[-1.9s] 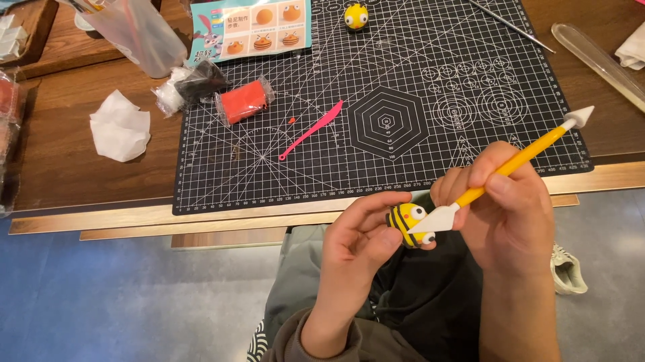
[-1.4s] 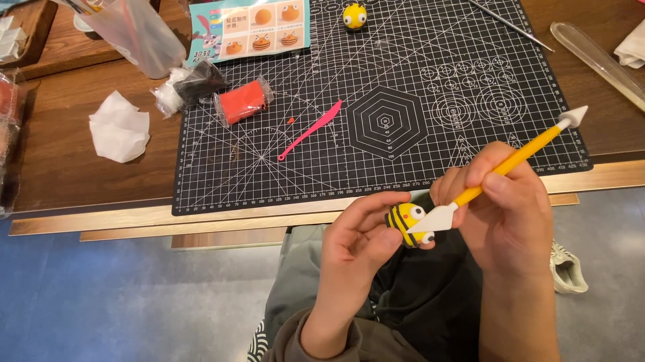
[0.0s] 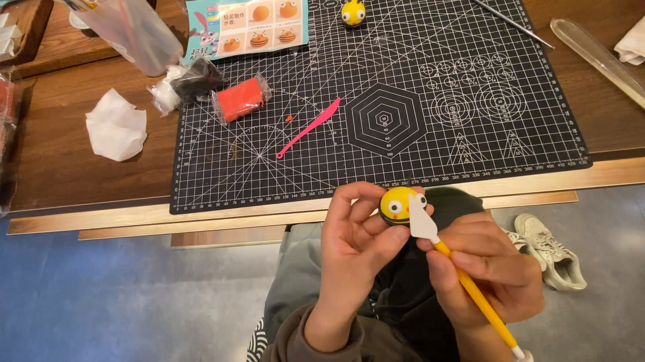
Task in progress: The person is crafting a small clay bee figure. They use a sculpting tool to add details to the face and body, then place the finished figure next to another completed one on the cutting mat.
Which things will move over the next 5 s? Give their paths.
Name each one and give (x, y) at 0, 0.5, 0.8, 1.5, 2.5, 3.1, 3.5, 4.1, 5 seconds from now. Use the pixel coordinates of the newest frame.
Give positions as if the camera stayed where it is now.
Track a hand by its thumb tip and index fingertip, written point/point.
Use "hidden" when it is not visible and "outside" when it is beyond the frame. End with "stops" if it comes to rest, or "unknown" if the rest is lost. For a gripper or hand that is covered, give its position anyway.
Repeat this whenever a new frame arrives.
yellow and black clay bee: (401, 206) (400, 206) (401, 206) (396, 203) (395, 203) (393, 198) (392, 198) (372, 189) (313, 29)
yellow sculpting tool with white tips: (471, 287) (465, 282) (489, 275) (471, 275) (480, 270) (498, 272) (466, 278) (523, 276) (419, 258)
left hand: (405, 227)/(385, 202) (401, 226)/(384, 199) (400, 227)/(383, 199) (402, 226)/(380, 198) (396, 221)/(378, 196) (392, 217)/(376, 191) (393, 220)/(379, 184) (375, 209)/(360, 172) (322, 45)/(312, 17)
right hand: (437, 252)/(456, 260) (433, 247)/(451, 255) (460, 243)/(486, 249) (435, 242)/(452, 247) (457, 250)/(480, 250) (474, 246)/(495, 249) (432, 251)/(450, 254) (502, 241)/(524, 249) (410, 261)/(411, 260)

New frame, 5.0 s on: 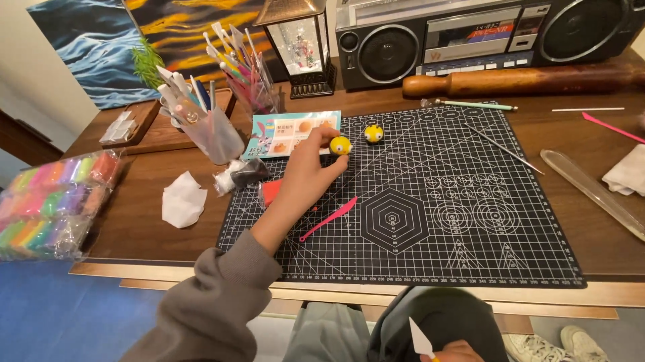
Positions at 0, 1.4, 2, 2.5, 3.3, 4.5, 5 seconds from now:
yellow sculpting tool with white tips: (434, 359) outside outside outside (449, 134) stops
left hand: (346, 158)/(341, 138) outside/(310, 328) outside outside (341, 160)/(333, 108) (344, 149)/(340, 119) (347, 149)/(342, 126)
right hand: (425, 361)/(426, 360) outside outside outside (413, 128)/(400, 108) (370, 140)/(369, 130) (370, 140)/(368, 114)

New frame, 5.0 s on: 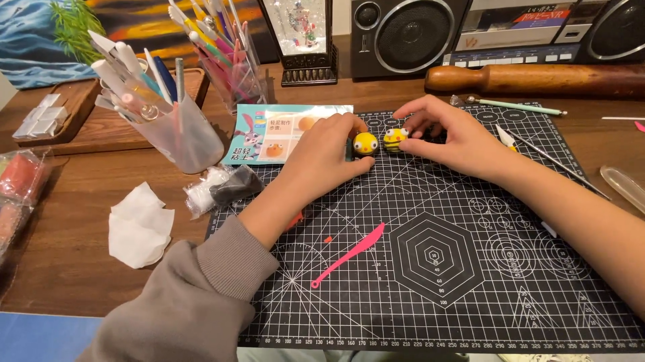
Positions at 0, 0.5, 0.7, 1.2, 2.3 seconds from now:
right hand: (401, 151)/(397, 116) (401, 158)/(397, 126) (403, 157)/(399, 123) (403, 157)/(400, 123) (411, 152)/(403, 128)

